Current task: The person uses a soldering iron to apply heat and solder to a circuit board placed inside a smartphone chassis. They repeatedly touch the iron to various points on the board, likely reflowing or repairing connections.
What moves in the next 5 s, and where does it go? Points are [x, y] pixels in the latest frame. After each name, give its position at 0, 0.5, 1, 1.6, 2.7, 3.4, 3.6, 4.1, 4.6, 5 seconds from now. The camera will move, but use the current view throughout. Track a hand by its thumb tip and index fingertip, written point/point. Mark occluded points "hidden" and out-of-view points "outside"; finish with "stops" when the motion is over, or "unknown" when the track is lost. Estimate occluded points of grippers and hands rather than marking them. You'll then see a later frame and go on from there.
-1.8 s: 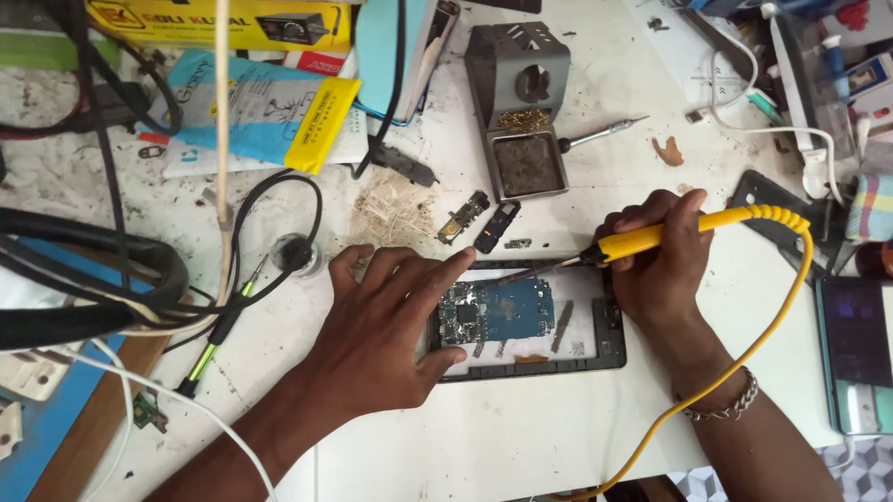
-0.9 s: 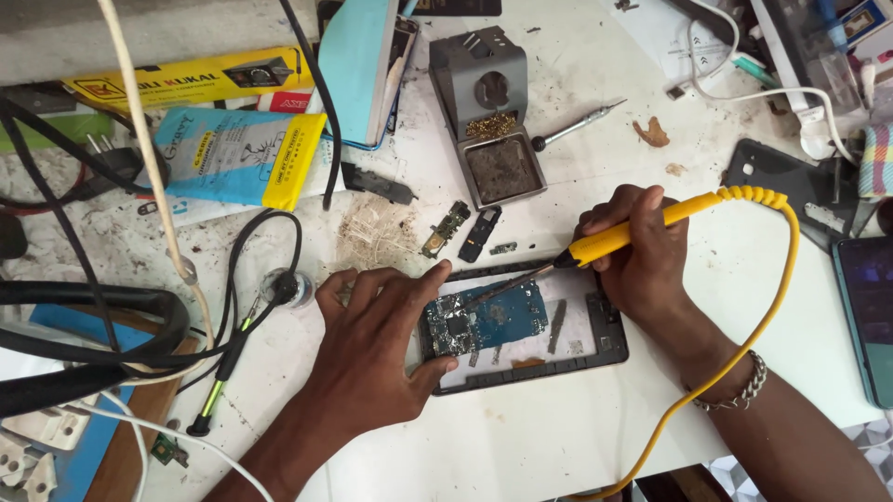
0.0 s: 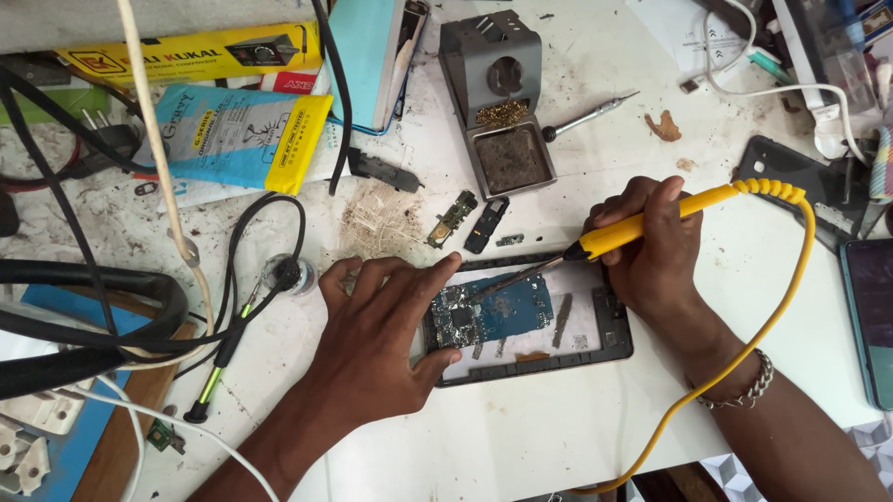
yellow soldering iron: [608, 238] [610, 237] [610, 238] [618, 269] [549, 463] [639, 273] [628, 268] [620, 266] [626, 260] [620, 256]
right hand: [685, 180]/[618, 230] [696, 173]/[624, 231] [683, 169]/[616, 235] [701, 219]/[635, 262] outside/[609, 498] [712, 213]/[668, 275] [695, 207]/[657, 263] [669, 206]/[639, 262] [698, 187]/[654, 254] [675, 190]/[647, 255]

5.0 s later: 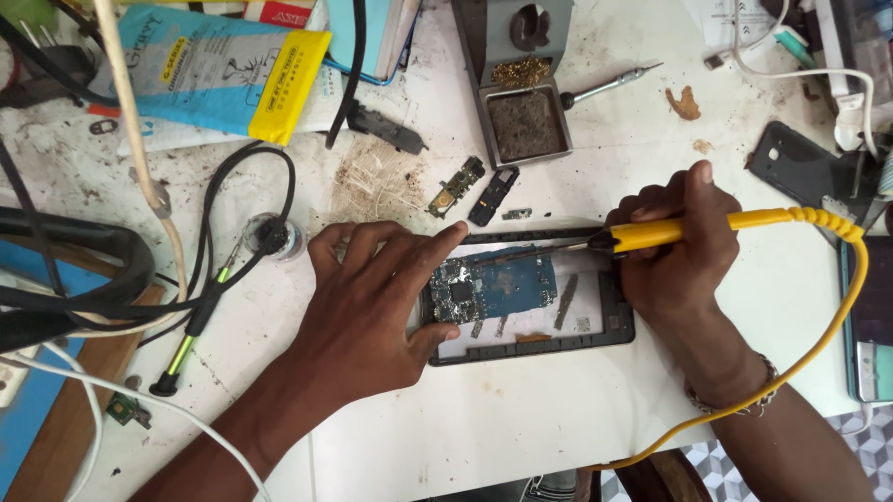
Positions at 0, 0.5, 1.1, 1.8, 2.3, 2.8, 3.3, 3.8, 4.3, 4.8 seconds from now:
left hand: [450, 342]/[458, 228] [458, 344]/[437, 227] [431, 296]/[407, 227] [454, 345]/[465, 226] [453, 335]/[458, 219] stops
right hand: [708, 169]/[665, 236] [700, 171]/[653, 220] [719, 173]/[656, 218] [733, 173]/[659, 228] [742, 172]/[664, 230] [738, 166]/[666, 231] [744, 164]/[669, 222] [732, 163]/[662, 230] [740, 163]/[672, 230] [729, 158]/[666, 228]

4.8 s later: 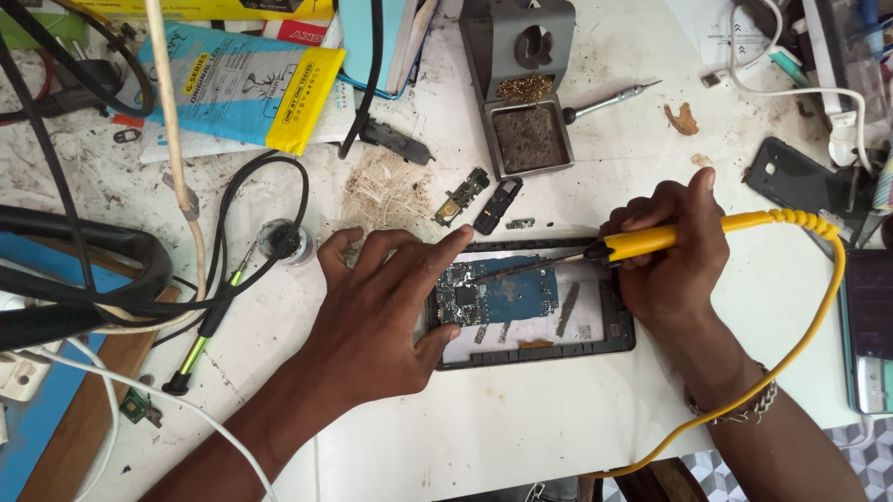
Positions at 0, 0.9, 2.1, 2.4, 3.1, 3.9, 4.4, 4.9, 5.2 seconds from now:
right hand: [716, 172]/[658, 237] [720, 173]/[657, 236] [730, 180]/[662, 245] [729, 182]/[663, 248] [725, 191]/[656, 251] [723, 192]/[656, 255] [709, 188]/[655, 250] [716, 188]/[655, 250] [717, 190]/[654, 250]

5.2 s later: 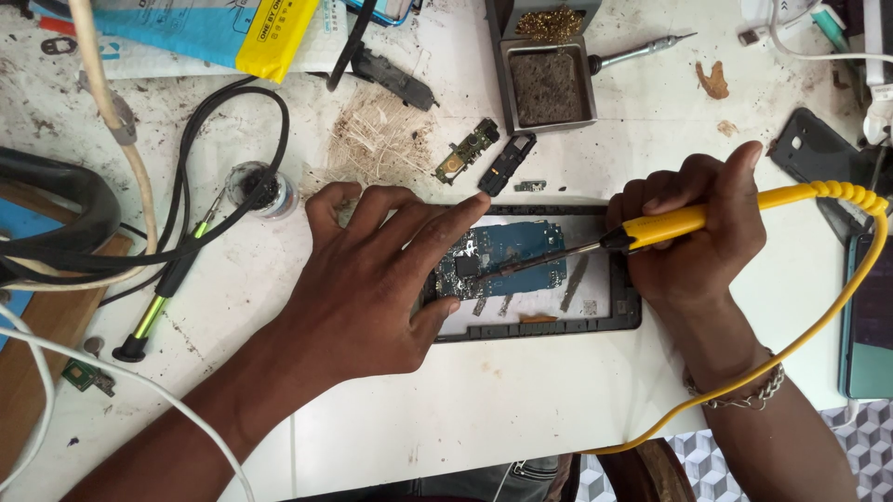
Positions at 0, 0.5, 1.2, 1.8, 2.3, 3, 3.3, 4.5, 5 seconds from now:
right hand: [768, 159]/[683, 222] [765, 158]/[682, 223] [770, 155]/[690, 223] [768, 159]/[685, 225] [749, 155]/[682, 225] [727, 150]/[678, 228] [731, 156]/[684, 230] [775, 159]/[690, 230] [781, 159]/[695, 228]

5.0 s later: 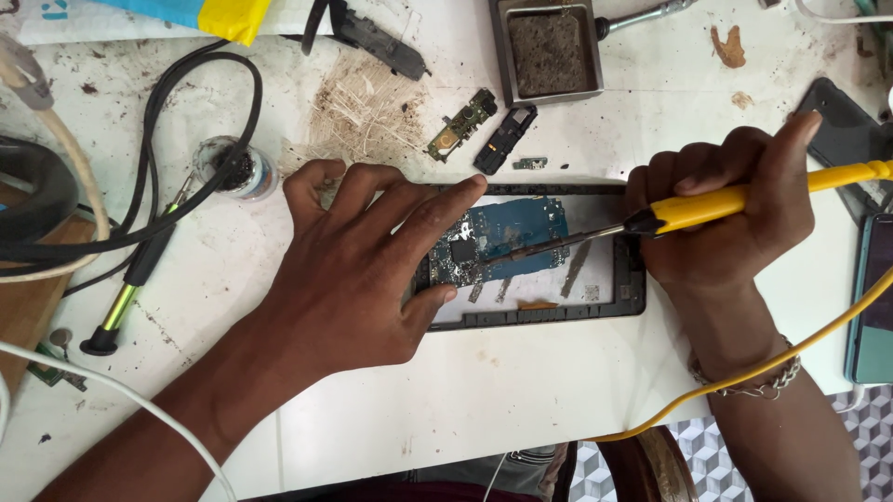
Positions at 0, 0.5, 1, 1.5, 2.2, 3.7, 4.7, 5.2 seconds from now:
yellow soldering iron: [681, 212] [675, 214] [676, 219] [684, 216] [686, 216] [665, 221] [680, 198] [685, 198]
left hand: [451, 298]/[478, 181] [451, 301]/[469, 198] [453, 310]/[444, 225] [451, 312]/[442, 224] [455, 313]/[448, 222] [455, 312]/[448, 221] [460, 311]/[462, 162] [459, 305]/[464, 155]
right hand: [816, 134]/[713, 211] [812, 135]/[711, 214] [786, 140]/[724, 215] [804, 130]/[726, 214] [818, 143]/[737, 217] [814, 157]/[715, 224] [828, 160]/[723, 181] [814, 164]/[738, 148]

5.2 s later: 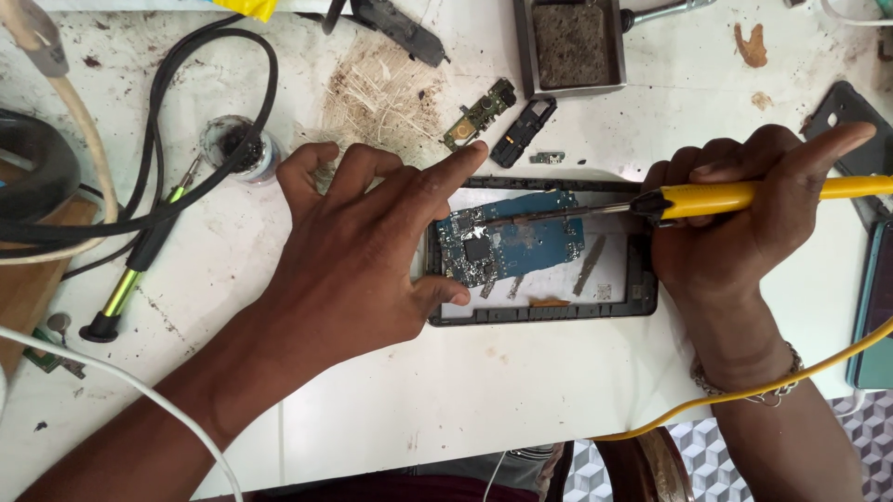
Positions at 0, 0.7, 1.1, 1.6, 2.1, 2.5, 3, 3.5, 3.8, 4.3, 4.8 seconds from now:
left hand: [465, 302]/[479, 149] [469, 308]/[475, 140] [466, 305]/[476, 139] [464, 307]/[468, 128] [465, 304]/[468, 129] [467, 303]/[469, 128] [466, 303]/[470, 131] [465, 304]/[475, 135] stops
right hand: [826, 171]/[749, 152] [839, 163]/[740, 173] [833, 160]/[744, 159] [833, 164]/[802, 109] [832, 180]/[819, 115] [854, 184]/[752, 183] [852, 181]/[750, 193] [845, 148]/[740, 187] [841, 146]/[739, 184] [857, 153]/[748, 196] [861, 151]/[750, 208]

